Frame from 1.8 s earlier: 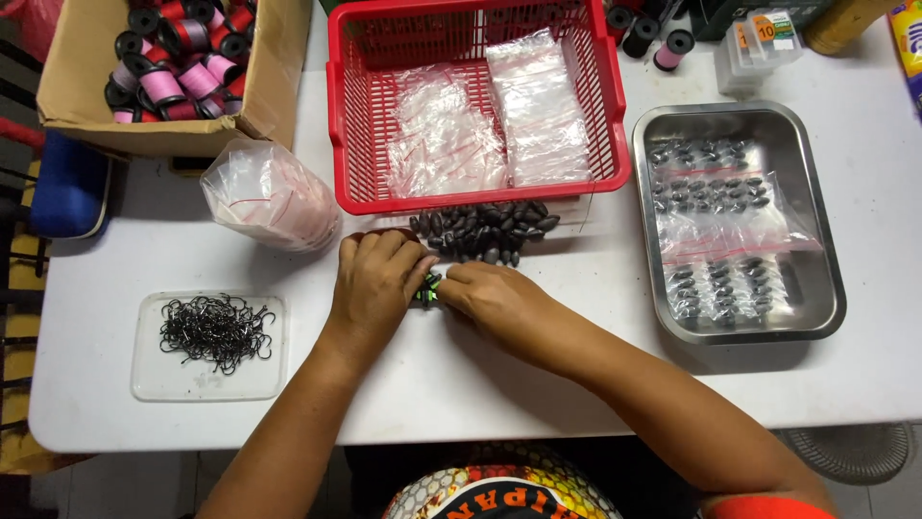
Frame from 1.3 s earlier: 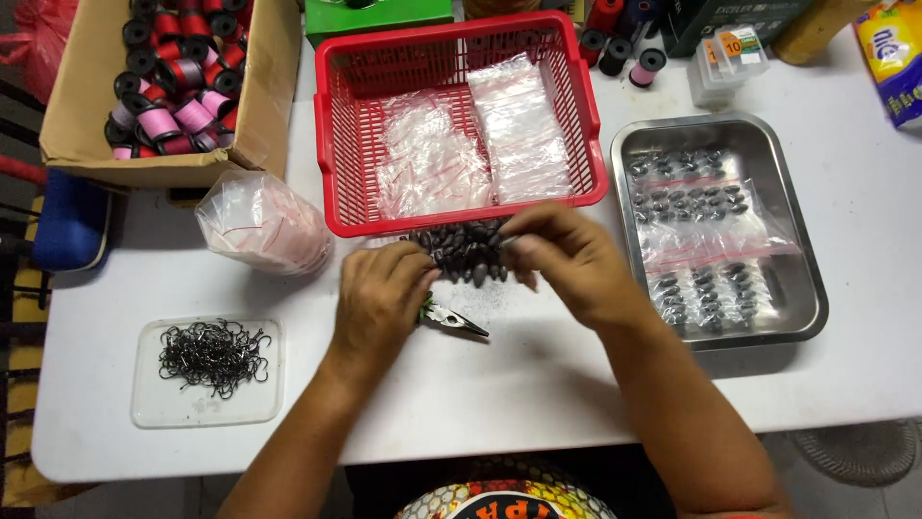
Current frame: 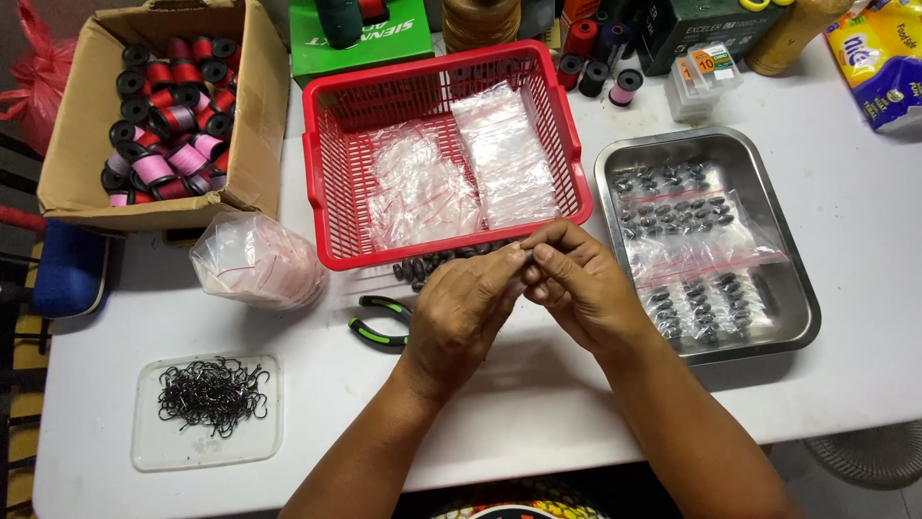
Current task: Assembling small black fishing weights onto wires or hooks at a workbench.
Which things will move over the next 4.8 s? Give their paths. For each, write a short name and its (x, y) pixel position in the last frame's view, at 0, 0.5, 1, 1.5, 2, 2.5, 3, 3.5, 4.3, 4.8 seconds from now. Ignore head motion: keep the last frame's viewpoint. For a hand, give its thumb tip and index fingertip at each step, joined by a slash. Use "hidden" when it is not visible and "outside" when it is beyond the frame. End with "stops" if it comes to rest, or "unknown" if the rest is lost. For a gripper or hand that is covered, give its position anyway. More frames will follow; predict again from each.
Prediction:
green and black needle-nose pliers: (396, 329) (410, 339) stops
left hand: (526, 280)/(530, 250) (399, 307)/(398, 293) (401, 313)/(402, 309) stops
right hand: (539, 250)/(526, 244) (447, 330)/(433, 319) (437, 344)/(441, 348) (442, 337)/(436, 336) (441, 344)/(436, 346) (452, 327)/(434, 319) (435, 340)/(430, 342) (440, 343)/(439, 343) (441, 345)/(438, 352) (442, 345)/(433, 349)

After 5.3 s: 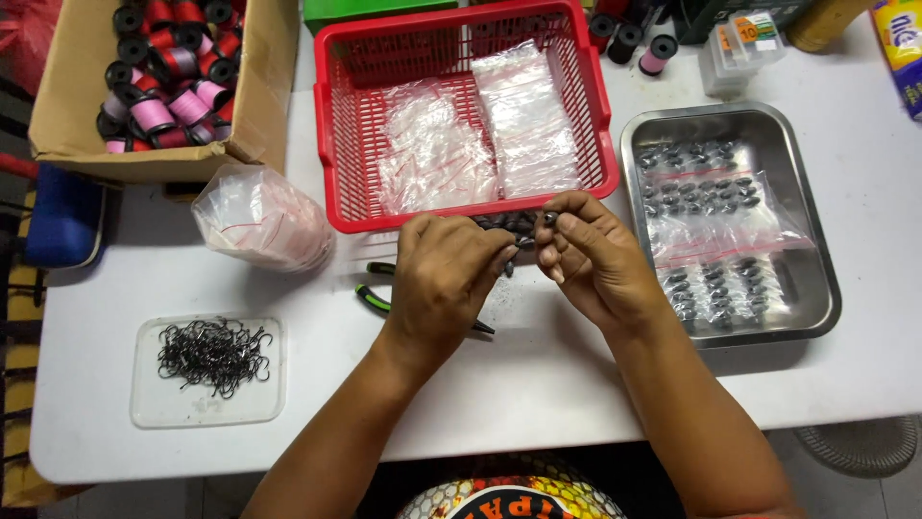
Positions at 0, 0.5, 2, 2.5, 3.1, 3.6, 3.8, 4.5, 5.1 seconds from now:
green and black needle-nose pliers: (386, 298) (386, 298) (386, 298) (386, 298) (421, 307) (397, 305) stops
small black oval fishing weight: (549, 219) (544, 219) (576, 213) (568, 217) (546, 236) (531, 250) (562, 246) (552, 240) (460, 210)
left hand: (511, 249)/(514, 239) (518, 261)/(537, 229) (550, 241)/(561, 210) (558, 251)/(567, 228) (417, 271)/(415, 260) (490, 270)/(488, 250) (563, 258)/(572, 233) (552, 229)/(579, 221) (460, 212)/(466, 207)
right hand: (562, 222)/(550, 209) (557, 220)/(548, 208) (589, 212)/(573, 203) (577, 214)/(562, 210) (452, 306)/(443, 315) (539, 254)/(525, 242) (568, 236)/(549, 255) (566, 253)/(560, 230) (767, 186)/(764, 187)

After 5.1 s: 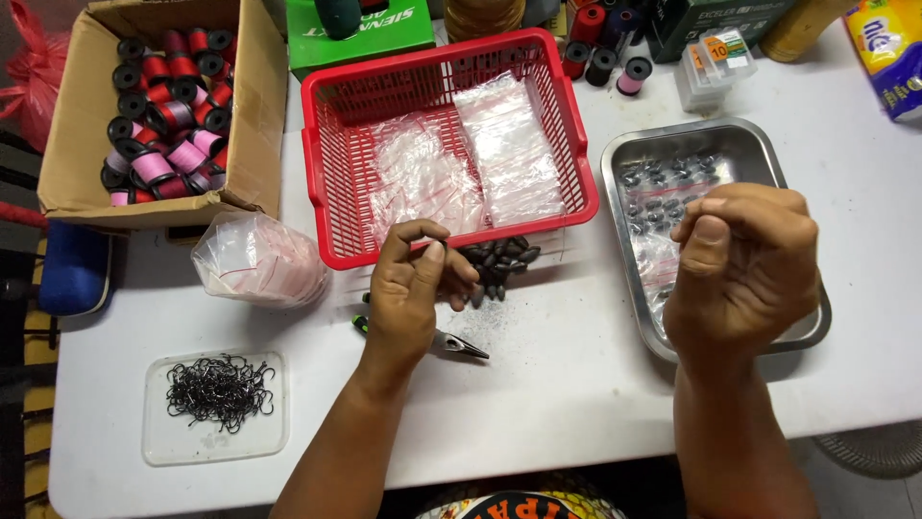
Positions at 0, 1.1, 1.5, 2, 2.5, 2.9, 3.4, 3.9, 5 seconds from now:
small black oval fishing weight: (439, 244) (459, 254) (479, 267) (481, 266) (490, 269) (489, 268) (488, 272) (489, 271) (477, 256)
left hand: (439, 246)/(445, 240) (470, 260)/(456, 248) (486, 272)/(473, 260) (491, 272)/(479, 258) (493, 272)/(490, 257) (485, 266)/(493, 250) (494, 273)/(484, 259) (494, 274)/(481, 264) (473, 263)/(481, 253)
right hand: (714, 219)/(714, 218) (555, 223)/(571, 207) (576, 228)/(569, 225) (533, 258)/(520, 256) (516, 247)/(507, 248) (504, 250)/(492, 243) (511, 250)/(501, 216) (509, 252)/(499, 222) (604, 190)/(608, 153)

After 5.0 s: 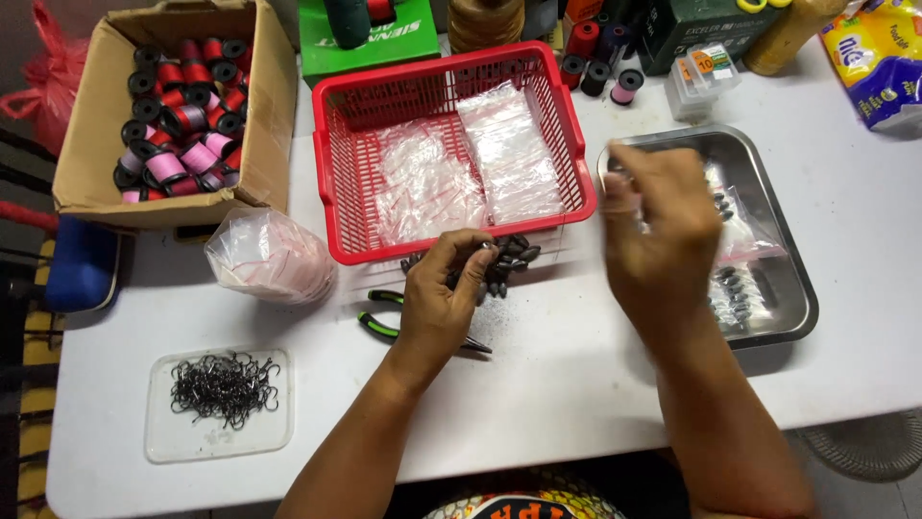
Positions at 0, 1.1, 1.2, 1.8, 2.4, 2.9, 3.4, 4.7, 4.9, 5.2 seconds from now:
small black oval fishing weight: (488, 247) (501, 257) (501, 260) (477, 242) (505, 261) (497, 255) hidden (498, 254) stops
left hand: (485, 253)/(492, 244) (507, 261)/(507, 251) (508, 263)/(510, 253) (472, 244)/(493, 226) (514, 266)/(515, 255) (498, 256)/(503, 252) (434, 258)/(457, 268) (498, 256)/(497, 250) stops
right hand: (611, 176)/(613, 145) (507, 272)/(499, 248) (513, 269)/(503, 250) (506, 287)/(503, 279) (509, 278)/(501, 248) (495, 310)/(506, 320) (517, 309)/(556, 338) (486, 310)/(509, 335) (486, 326)/(497, 351) (481, 320)/(502, 346)

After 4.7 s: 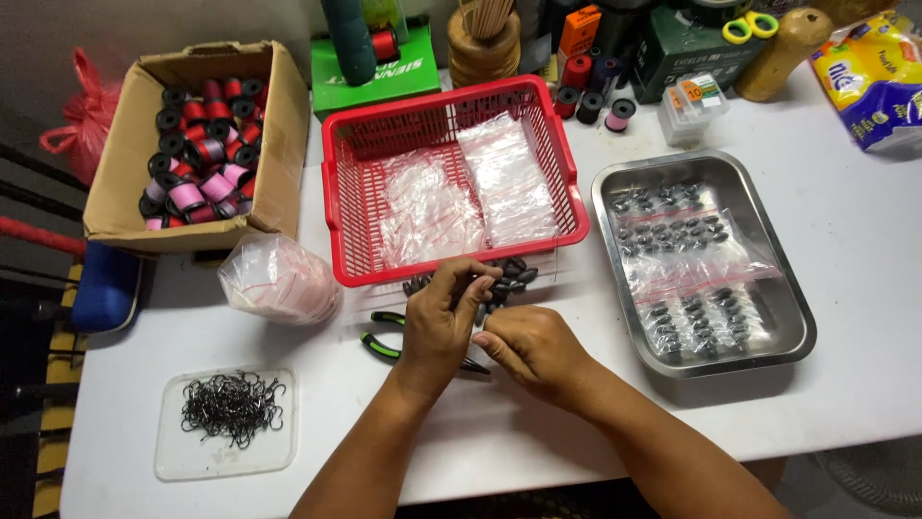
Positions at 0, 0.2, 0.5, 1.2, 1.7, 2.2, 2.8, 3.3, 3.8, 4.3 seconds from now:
small black oval fishing weight: (488, 275) (483, 273) (486, 273) (482, 277) (474, 276) (499, 294) (503, 281) (475, 277) (460, 315) hidden
left hand: (488, 277)/(488, 271) (485, 275)/(483, 269) (487, 274)/(485, 268) (486, 279)/(484, 273) (489, 278)/(476, 272) (504, 292)/(499, 276) (510, 292)/(496, 282) (472, 286)/(476, 268) (459, 318)/(459, 309) (418, 348)/(452, 336)
right hand: (478, 329)/(501, 354) (478, 345)/(490, 370) (473, 339)/(494, 365) (511, 302)/(490, 264) (485, 356)/(494, 376) (459, 454)/(510, 437) (458, 464)/(501, 453) (477, 441)/(487, 458) outside (456, 494)/(413, 428)

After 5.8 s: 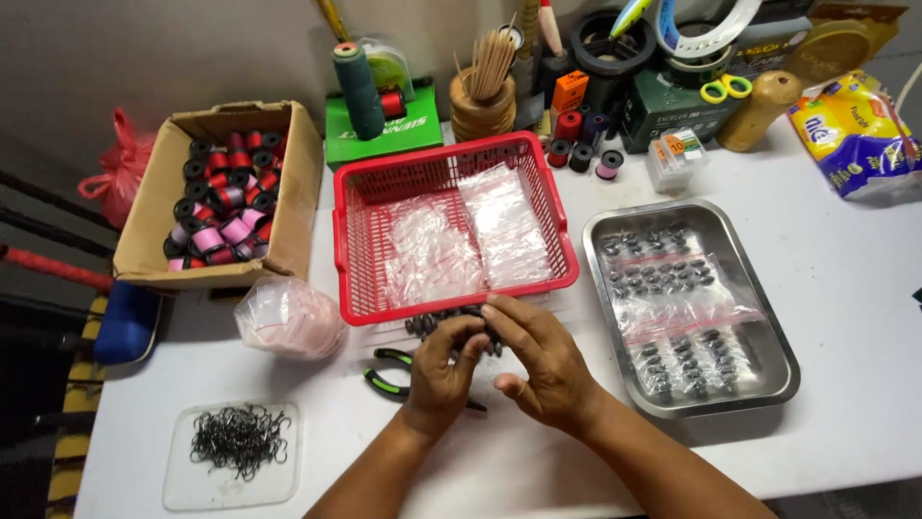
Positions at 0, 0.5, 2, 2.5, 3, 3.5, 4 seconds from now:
small black oval fishing weight: hidden hidden (559, 297) (532, 317) (506, 373) (517, 368) (514, 363)
left hand: (480, 341)/(479, 325) (476, 343)/(471, 325) (471, 335)/(480, 316) (485, 339)/(483, 334) (490, 354)/(491, 344) (500, 373)/(505, 354) (512, 364)/(514, 366)
right hand: (499, 389)/(486, 314) (478, 412)/(469, 340) (553, 312)/(557, 294) (536, 325)/(539, 308) (510, 381)/(507, 358) (513, 383)/(516, 361) (508, 377)/(508, 355)

